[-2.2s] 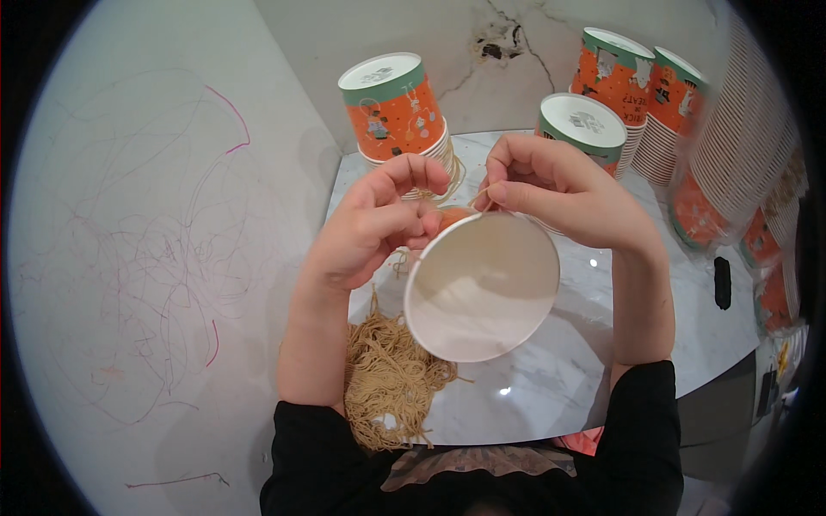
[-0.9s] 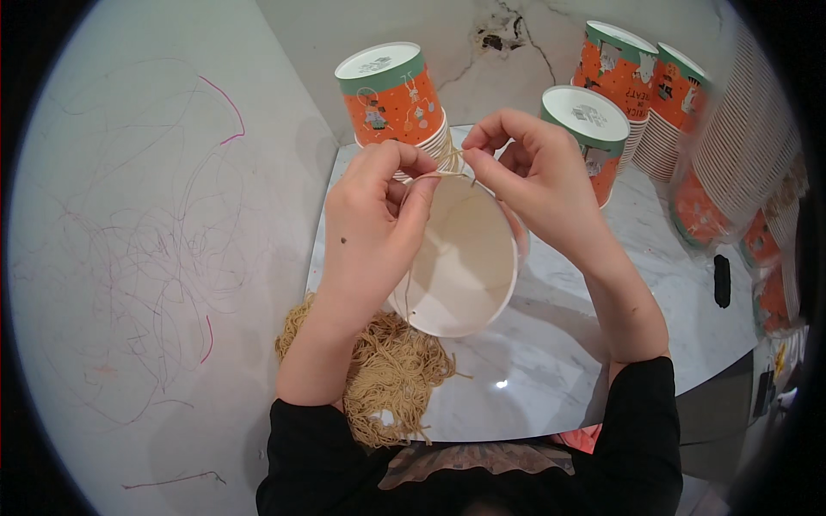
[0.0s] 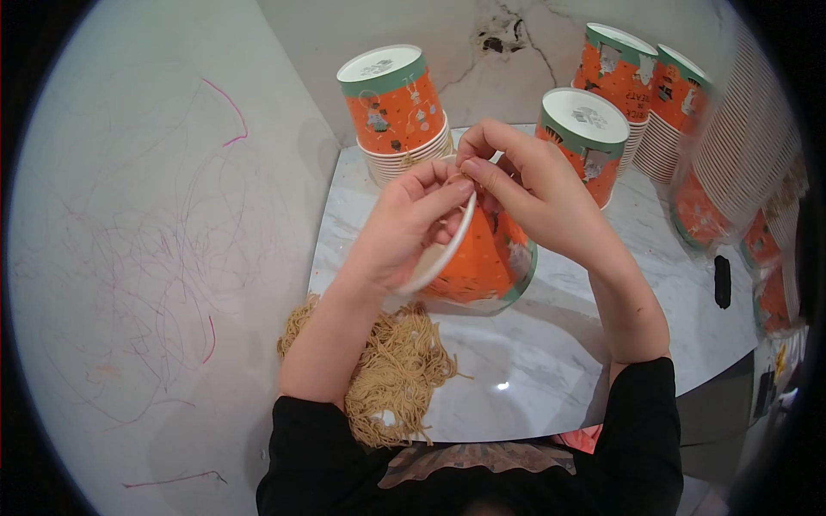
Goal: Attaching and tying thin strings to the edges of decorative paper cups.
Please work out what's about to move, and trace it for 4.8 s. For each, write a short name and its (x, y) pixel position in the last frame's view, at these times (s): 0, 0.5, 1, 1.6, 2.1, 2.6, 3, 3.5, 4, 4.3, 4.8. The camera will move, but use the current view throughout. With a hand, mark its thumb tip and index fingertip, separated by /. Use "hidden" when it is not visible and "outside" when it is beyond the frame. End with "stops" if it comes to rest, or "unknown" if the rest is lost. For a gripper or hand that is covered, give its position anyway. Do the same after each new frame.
orange and green paper cup: (475, 252) (468, 271) (433, 291) (447, 271) (446, 271) (448, 275) (449, 276) (445, 271) (449, 269) (452, 270) (467, 246)
tan string: (460, 174) (449, 206) (414, 247) (412, 243) (418, 242) (414, 249) (428, 248) (427, 249) (429, 247) (433, 248) (441, 229)
left hand: (463, 184)/(463, 187) (456, 220)/(446, 211) (426, 217)/(417, 210) (418, 208)/(412, 205) (437, 190)/(427, 186) (441, 201)/(441, 186) (438, 197)/(444, 192) (435, 185)/(434, 182) (433, 184)/(432, 181) (432, 179)/(430, 175) (439, 169)/(431, 158)
right hand: (471, 166)/(471, 162) (474, 180)/(473, 175) (453, 197)/(451, 189) (448, 185)/(450, 180) (460, 176)/(459, 171) (454, 190)/(449, 181) (458, 187)/(455, 177) (446, 208)/(453, 195) (452, 193)/(454, 184) (449, 187)/(453, 179) (457, 160)/(460, 151)

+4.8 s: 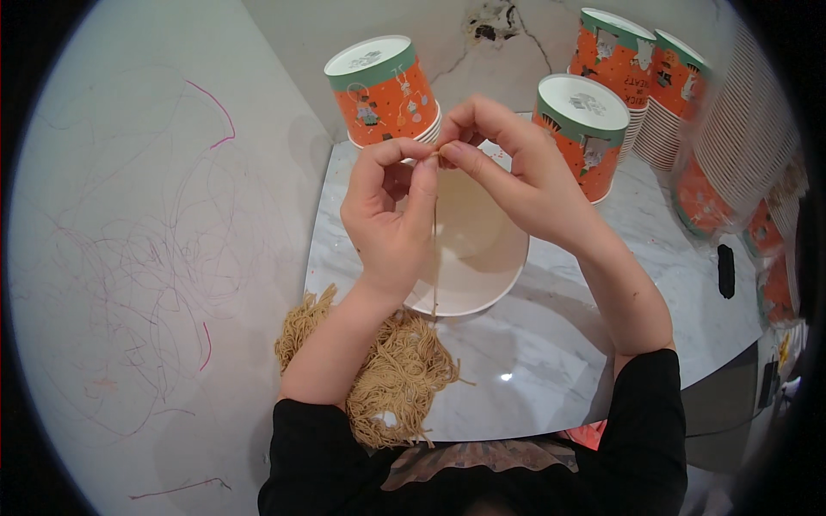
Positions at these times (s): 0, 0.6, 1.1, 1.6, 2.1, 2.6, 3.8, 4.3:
tan string: (436, 226) (436, 223) (433, 210) (446, 217) (452, 218) (447, 217) (436, 216) (418, 202)
left hand: (432, 162)/(423, 151) (432, 164)/(427, 158) (430, 162)/(409, 159) (441, 166)/(434, 162) (444, 167)/(447, 163) (434, 158)/(443, 158) (419, 150)/(438, 154) (405, 141)/(425, 148)
right hand: (450, 151)/(453, 142) (447, 156)/(450, 149) (453, 162)/(456, 150) (453, 147)/(451, 151) (457, 154)/(457, 149) (462, 155)/(463, 147) (459, 161)/(456, 145) (458, 167)/(453, 152)

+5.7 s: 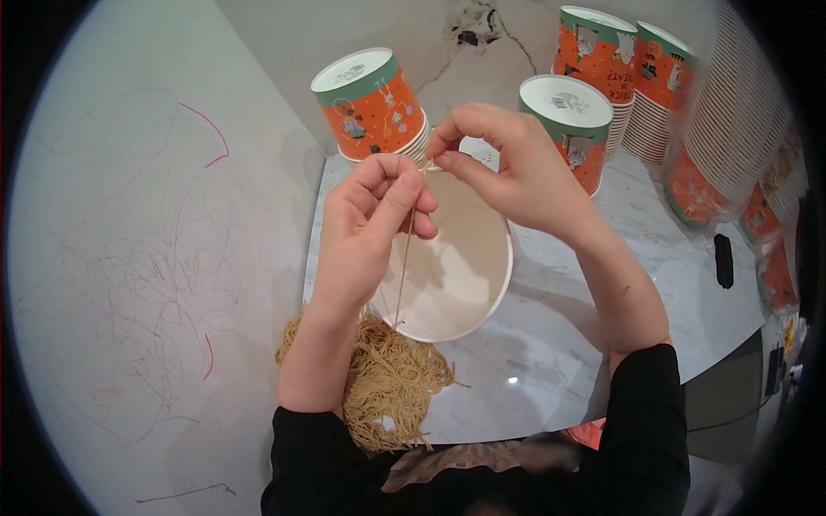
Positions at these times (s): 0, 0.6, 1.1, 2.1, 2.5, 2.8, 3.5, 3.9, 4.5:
orange and green paper cup: (445, 258) (429, 276) (442, 262) (460, 258) (454, 266) (452, 269) (393, 135) (378, 83) (474, 38)
tan string: (409, 232) (387, 167) (372, 238) (425, 195) (411, 247) (410, 257) (343, 215) (397, 185) (464, 139)
left hand: (411, 172)/(419, 175) (406, 169)/(401, 155) (364, 161)/(355, 148) (436, 220)/(421, 185) (416, 208)/(404, 205) (408, 214)/(399, 207) (287, 170)/(287, 171) (385, 202)/(380, 199) (298, 149)/(289, 133)
right hand: (449, 157)/(445, 148) (438, 193)/(433, 183) (467, 186)/(466, 176) (451, 184)/(451, 176) (438, 201)/(439, 192) (429, 214)/(430, 203) (475, 92)/(483, 128) (495, 82)/(507, 64) (467, 76)/(544, 29)

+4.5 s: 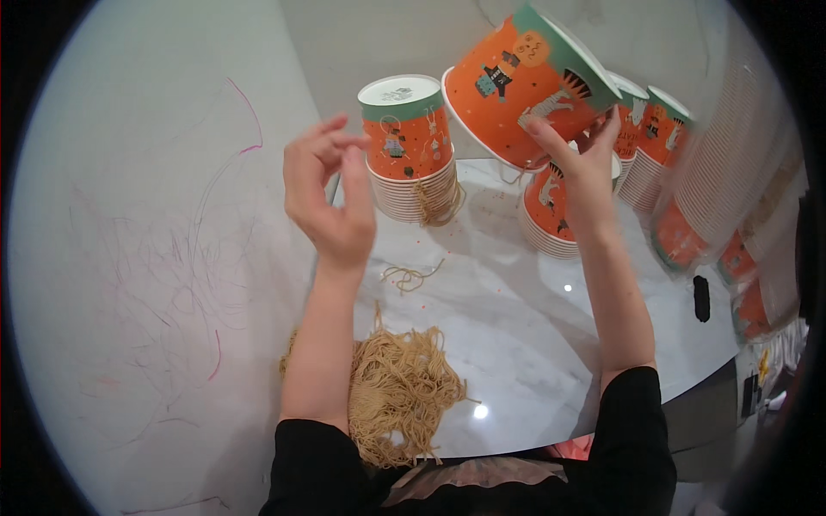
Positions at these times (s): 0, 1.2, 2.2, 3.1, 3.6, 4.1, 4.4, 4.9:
orange and green paper cup: (529, 88) (397, 123) stops
tan string: (506, 174) (423, 186) (411, 186) hidden hidden hidden hidden hidden
orange and green paper cup: (555, 191) (555, 191) (555, 191) (555, 191) (555, 191) (555, 191) (555, 191) (516, 193)
left hand: (356, 153)/(351, 136) (409, 188)/(370, 165) (401, 198)/(358, 172) (353, 195)/(341, 183) (390, 204)/(389, 194) (410, 220)/(413, 209) (459, 237)/(467, 220) (491, 253)/(463, 162)
right hand: (526, 121)/(582, 90) (392, 141)/(455, 81) (402, 213)/(439, 143) (447, 304)/(452, 300) (446, 302)/(441, 282) (465, 280)/(462, 263) (569, 194)/(580, 164) (537, 188)/(543, 175)

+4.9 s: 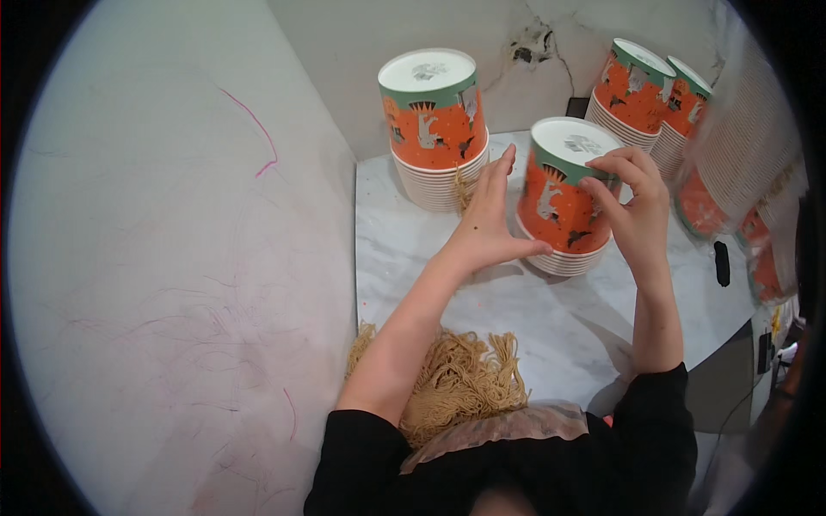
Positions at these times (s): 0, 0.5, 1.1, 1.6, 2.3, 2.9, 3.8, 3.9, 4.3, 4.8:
orange and green paper cup: (568, 184) (556, 177) (536, 204) (497, 220) (495, 199) (446, 196) (451, 237) (457, 236) (449, 241) (442, 238)
bundle of tan strings: (458, 381) (458, 381) (458, 381) (458, 381) (469, 362) (594, 319) (574, 318) stops
tan string: hidden hidden hidden hidden hidden hidden (532, 235) (520, 199) (472, 186) (499, 195)
left hand: (543, 244)/(507, 151) (540, 265)/(490, 159) (437, 147)/(445, 157) (445, 214)/(434, 187) (482, 134)/(465, 112) (383, 139)/(385, 124) (441, 206)/(446, 185) (444, 207)/(447, 182) (447, 216)/(439, 171) (471, 224)/(471, 211)
right hand: (592, 183)/(597, 169) (595, 179)/(602, 164) (646, 205)/(647, 184) (554, 189)/(560, 182) (509, 387)/(483, 373) (622, 277)/(618, 266) (536, 225)/(534, 209) (522, 182)/(517, 168) (486, 157)/(465, 144) (523, 150)/(497, 142)

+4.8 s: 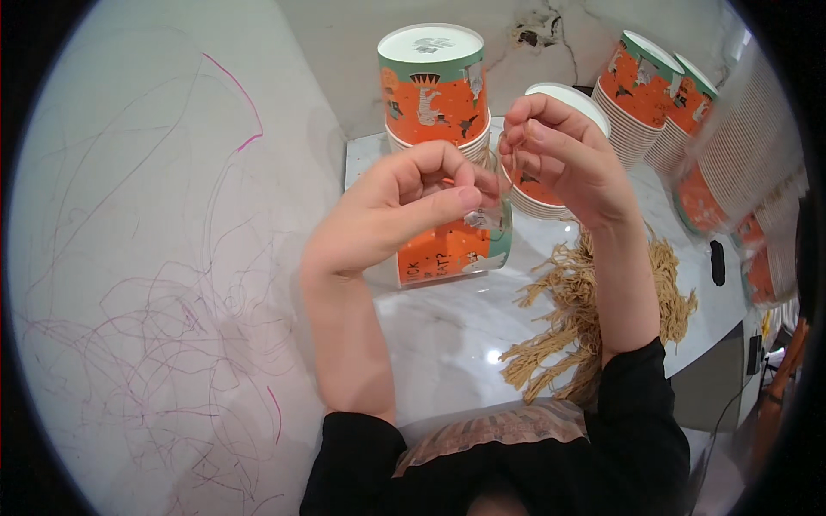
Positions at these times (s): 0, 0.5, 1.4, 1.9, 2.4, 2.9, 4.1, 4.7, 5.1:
orange and green paper cup: (453, 236) (453, 236) (453, 236) (453, 236) (453, 236) (468, 207) (478, 206) (481, 207) (486, 204)
tan string: (507, 174) (519, 149) (439, 159) (479, 183) (515, 242) (480, 167) (485, 162) (486, 161) (490, 156)
left hand: (478, 205)/(475, 191) (461, 169)/(470, 167) (428, 142)/(421, 181) (463, 160)/(449, 195) (395, 140)/(377, 164) (449, 162)/(462, 149) (465, 162)/(486, 143) (467, 159)/(487, 143) (462, 154)/(486, 149)
right hand: (535, 128)/(506, 118) (582, 107)/(557, 93) (567, 117)/(572, 100) (475, 186)/(467, 171) (477, 178)/(475, 174) (489, 168)/(488, 157) (498, 166)/(502, 153) (499, 165)/(504, 156) (500, 165)/(503, 150)

